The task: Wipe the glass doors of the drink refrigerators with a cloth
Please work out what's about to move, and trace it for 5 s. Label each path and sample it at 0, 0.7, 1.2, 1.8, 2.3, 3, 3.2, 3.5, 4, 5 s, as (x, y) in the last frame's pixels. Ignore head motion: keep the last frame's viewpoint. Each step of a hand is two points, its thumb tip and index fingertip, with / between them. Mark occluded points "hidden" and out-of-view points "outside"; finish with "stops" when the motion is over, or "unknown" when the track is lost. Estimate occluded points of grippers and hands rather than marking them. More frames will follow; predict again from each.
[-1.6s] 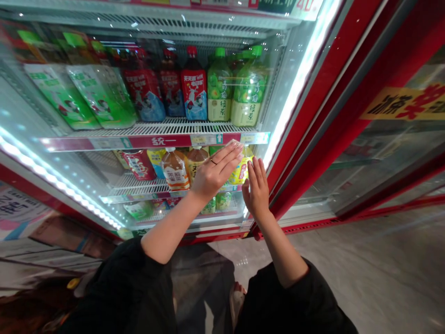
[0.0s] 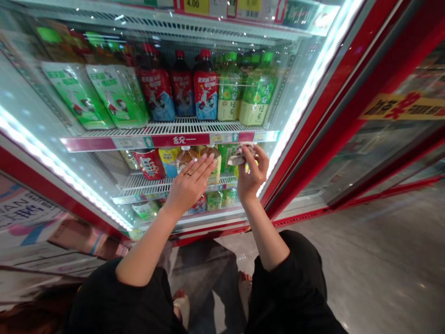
small crumpled white cloth: (240, 156) (229, 159) (214, 155) (196, 162) (199, 157) (170, 154) (163, 170) (169, 158) (141, 168) (98, 174)
left hand: (204, 177)/(217, 161) (187, 178)/(196, 161) (181, 178)/(189, 160) (169, 183)/(174, 166) (157, 187)/(159, 170) (144, 189)/(143, 170) (141, 190)/(145, 168) (130, 192)/(128, 170) (109, 196)/(108, 173) (80, 199)/(49, 174)
right hand: (245, 158)/(243, 143) (234, 163)/(223, 153) (220, 159)/(210, 144) (201, 164)/(192, 152) (202, 164)/(194, 151) (173, 161)/(162, 152) (166, 178)/(153, 172) (172, 165)/(163, 157) (148, 174)/(135, 167) (108, 181)/(89, 175)

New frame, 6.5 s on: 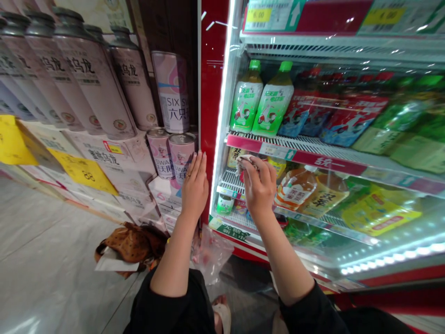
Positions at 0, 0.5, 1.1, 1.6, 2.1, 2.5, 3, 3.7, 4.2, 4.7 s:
small crumpled white cloth: (244, 162) (225, 169) (210, 165) (199, 160) (198, 166) (206, 162) (216, 165) (217, 173) (225, 174) (236, 173)
left hand: (203, 175)/(206, 153) (197, 174)/(201, 150) (192, 175)/(197, 153) (188, 172)/(194, 154) (191, 174)/(198, 159) (192, 175)/(199, 159) (188, 176)/(197, 154) (210, 178)/(215, 158) (210, 182)/(222, 163) (215, 184)/(230, 165)
right hand: (245, 169)/(240, 159) (227, 177)/(217, 168) (214, 170)/(205, 160) (203, 167)/(196, 160) (202, 174)/(195, 167) (210, 167)/(203, 158) (220, 171)/(212, 162) (222, 179)/(214, 171) (229, 181)/(220, 173) (241, 182)/(231, 172)

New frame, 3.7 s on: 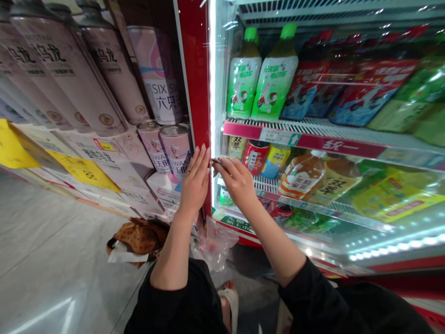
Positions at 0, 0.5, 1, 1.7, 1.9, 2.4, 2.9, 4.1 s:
small crumpled white cloth: (215, 165) (223, 166) (234, 164) (244, 167) (261, 174) (259, 178) (260, 179) (276, 183)
left hand: (207, 171)/(210, 149) (208, 174)/(218, 154) (213, 176)/(227, 156) (221, 178)/(237, 158) (223, 178)/(240, 159) (228, 178)/(246, 160) (239, 180)/(258, 162) (252, 182)/(275, 166)
right hand: (221, 171)/(211, 163) (227, 173)/(218, 165) (240, 173)/(229, 163) (251, 177)/(239, 167) (266, 181)/(256, 170) (263, 185)/(252, 176) (267, 188)/(255, 179) (281, 191)/(271, 182)

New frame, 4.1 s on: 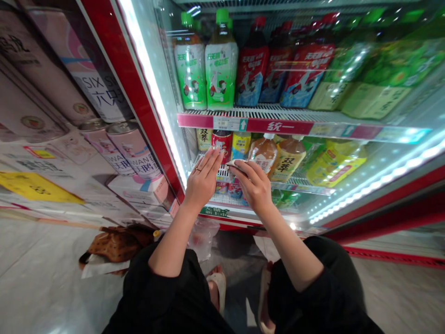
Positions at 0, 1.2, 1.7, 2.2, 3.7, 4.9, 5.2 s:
small crumpled white cloth: (232, 168) (253, 173) (253, 166) (260, 162) (290, 167) (305, 170) (305, 164)
left hand: (211, 170)/(223, 152) (222, 172)/(239, 152) (227, 172)/(248, 153) (232, 173)/(254, 154) (246, 176)/(268, 159) (266, 175)/(295, 158) (270, 175)/(297, 156)
right hand: (237, 175)/(227, 168) (257, 175)/(248, 167) (258, 174)/(248, 165) (263, 169)/(255, 159) (294, 172)/(286, 164) (311, 174)/(302, 168) (307, 171)/(297, 162)

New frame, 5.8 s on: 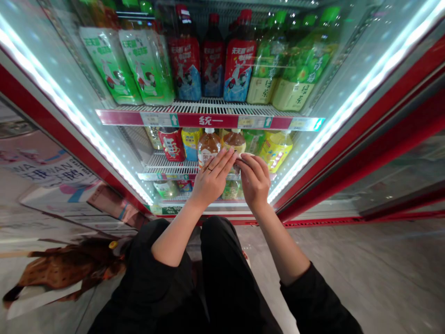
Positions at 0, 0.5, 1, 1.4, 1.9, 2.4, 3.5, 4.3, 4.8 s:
small crumpled white cloth: (238, 162) (255, 155) (267, 151) (285, 156) (289, 159) (296, 162) (329, 158) (319, 166) (312, 174)
left hand: (220, 172)/(237, 153) (228, 172)/(245, 155) (235, 174)/(255, 157) (246, 179)/(267, 161) (261, 171)/(286, 152) (267, 172)/(297, 153) (279, 172)/(323, 152) (280, 181)/(320, 163) (262, 187)/(291, 171)
right hand: (243, 167)/(234, 160) (259, 161)/(251, 152) (270, 158)/(262, 149) (287, 160)/(280, 154) (292, 163)/(285, 159) (302, 165)/(293, 161) (333, 162)/(324, 156) (322, 169)/(319, 162) (317, 176)/(309, 172)

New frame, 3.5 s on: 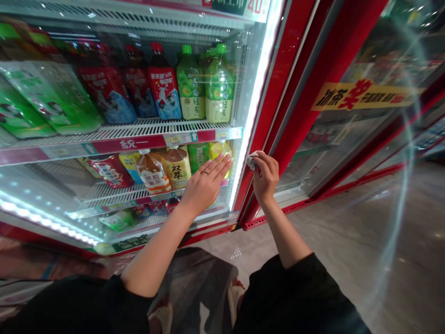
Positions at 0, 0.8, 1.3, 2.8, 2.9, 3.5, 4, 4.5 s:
small crumpled white cloth: (253, 161) (251, 168) (249, 175) (238, 174) (232, 175) (229, 176) (226, 180) (212, 189)
left hand: (215, 181)/(234, 159) (219, 189)/(237, 169) (207, 198)/(220, 179) (199, 201)/(214, 182) (198, 202)/(211, 182) (190, 201)/(200, 182) (183, 202)/(191, 183) (169, 209)/(177, 193)
right hand: (256, 163)/(250, 159) (254, 170)/(250, 164) (253, 176)/(247, 174) (240, 176)/(237, 172) (233, 177)/(229, 173) (231, 177)/(228, 174) (227, 181)/(223, 178) (212, 190)/(207, 190)

